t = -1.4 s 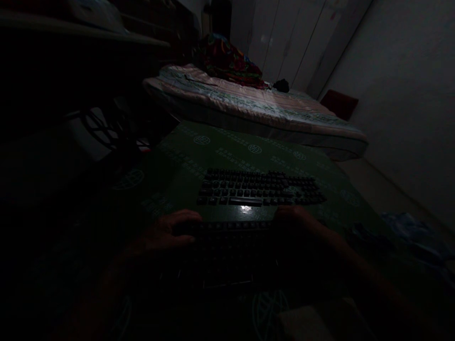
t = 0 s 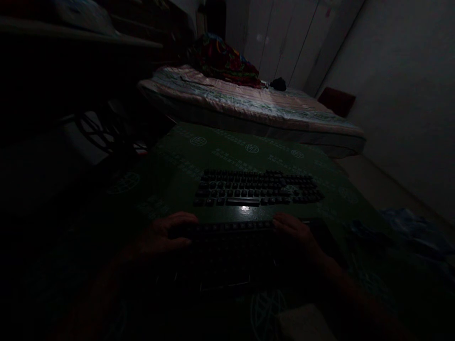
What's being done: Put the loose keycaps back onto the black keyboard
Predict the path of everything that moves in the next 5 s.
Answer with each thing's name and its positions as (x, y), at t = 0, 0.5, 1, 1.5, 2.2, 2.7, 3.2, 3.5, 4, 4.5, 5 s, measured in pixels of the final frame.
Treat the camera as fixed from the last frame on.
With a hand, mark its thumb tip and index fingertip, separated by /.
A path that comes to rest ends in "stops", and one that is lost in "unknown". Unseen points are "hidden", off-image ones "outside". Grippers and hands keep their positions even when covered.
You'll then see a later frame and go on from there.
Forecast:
right hand: (277, 231)/(270, 226) (277, 233)/(271, 226) (276, 233)/(271, 226) (277, 224)/(276, 225) (279, 223)/(277, 226) (276, 223)/(277, 227) (278, 222)/(275, 223) (281, 221)/(275, 217) (288, 218)/(281, 212) (303, 210)/(294, 207) (304, 208)/(297, 207)

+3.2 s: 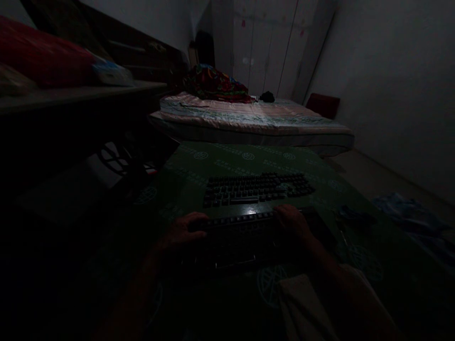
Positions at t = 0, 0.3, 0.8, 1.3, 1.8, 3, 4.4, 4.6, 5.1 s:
right hand: (275, 213)/(273, 216) (276, 212)/(272, 210) (282, 208)/(276, 205) (292, 200)/(287, 199) (293, 198)/(289, 199) (290, 198)/(286, 200) (265, 174)/(265, 176) stops

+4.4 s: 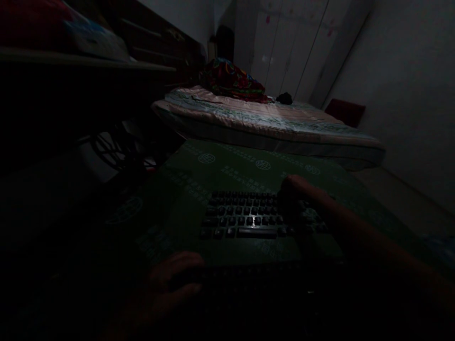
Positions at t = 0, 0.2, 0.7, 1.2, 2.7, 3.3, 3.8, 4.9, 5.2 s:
small black keycap: (282, 190) (281, 191) (280, 189) (303, 219) (307, 256) (309, 265) hidden hidden hidden
left hand: (197, 286)/(203, 265) (196, 286)/(204, 266) (197, 287)/(203, 266) (202, 279)/(205, 260) (206, 281)/(209, 261) stops
right hand: (286, 190)/(286, 193) (285, 190)/(285, 192) (285, 188)/(284, 191) (308, 225)/(302, 227) (313, 256)/(310, 261) (311, 277)/(304, 264) (313, 279)/(304, 265) (317, 272)/(313, 266) (314, 276)/(308, 265)

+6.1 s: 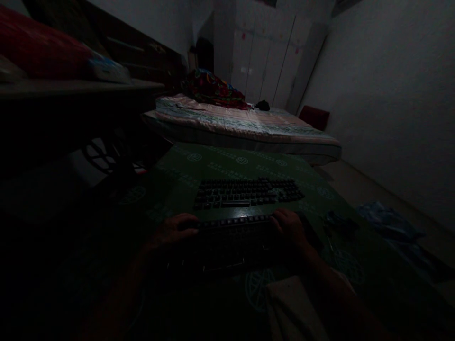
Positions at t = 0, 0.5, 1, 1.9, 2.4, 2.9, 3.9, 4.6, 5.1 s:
left hand: (198, 230)/(199, 223) (198, 231)/(199, 224) (198, 231)/(199, 224) (198, 230)/(199, 224) (197, 231)/(199, 224) (197, 231)/(198, 224) (193, 233)/(195, 225) (191, 236)/(194, 227) (191, 238)/(193, 229)
right hand: (272, 217)/(273, 220) (281, 213)/(278, 217) (280, 213)/(277, 216) (280, 213)/(277, 216) (280, 213)/(277, 217) (279, 214)/(277, 218) (277, 203)/(275, 203) (263, 178)/(260, 178) (261, 179)/(262, 181)

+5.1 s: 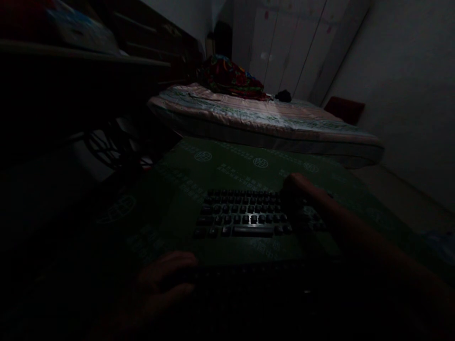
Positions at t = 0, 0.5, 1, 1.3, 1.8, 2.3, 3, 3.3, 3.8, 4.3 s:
small black keycap: (284, 188) (286, 185) (314, 242) (311, 253) (310, 256) (310, 256) (310, 257) (313, 260) hidden hidden
left hand: (189, 286)/(194, 264) (191, 282)/(197, 263) (197, 278)/(200, 259) stops
right hand: (287, 189)/(287, 192) (290, 187)/(287, 187) (320, 255)/(313, 255) (317, 260)/(311, 264) (319, 260)/(312, 265) (317, 262)/(311, 265) (318, 265)/(309, 262) (322, 274)/(310, 262) (319, 276)/(307, 263) (321, 273)/(311, 259)

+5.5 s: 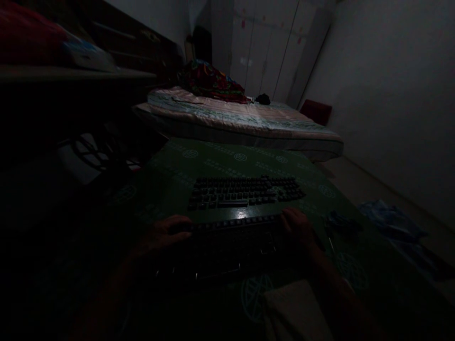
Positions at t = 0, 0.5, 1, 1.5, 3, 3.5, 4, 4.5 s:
right hand: (283, 216)/(279, 216) (281, 216)/(279, 217) (282, 217)/(279, 217) (282, 217)/(279, 217) (283, 217)/(279, 217) (284, 217)/(278, 216) (285, 216)/(279, 213) (305, 204)/(304, 202)

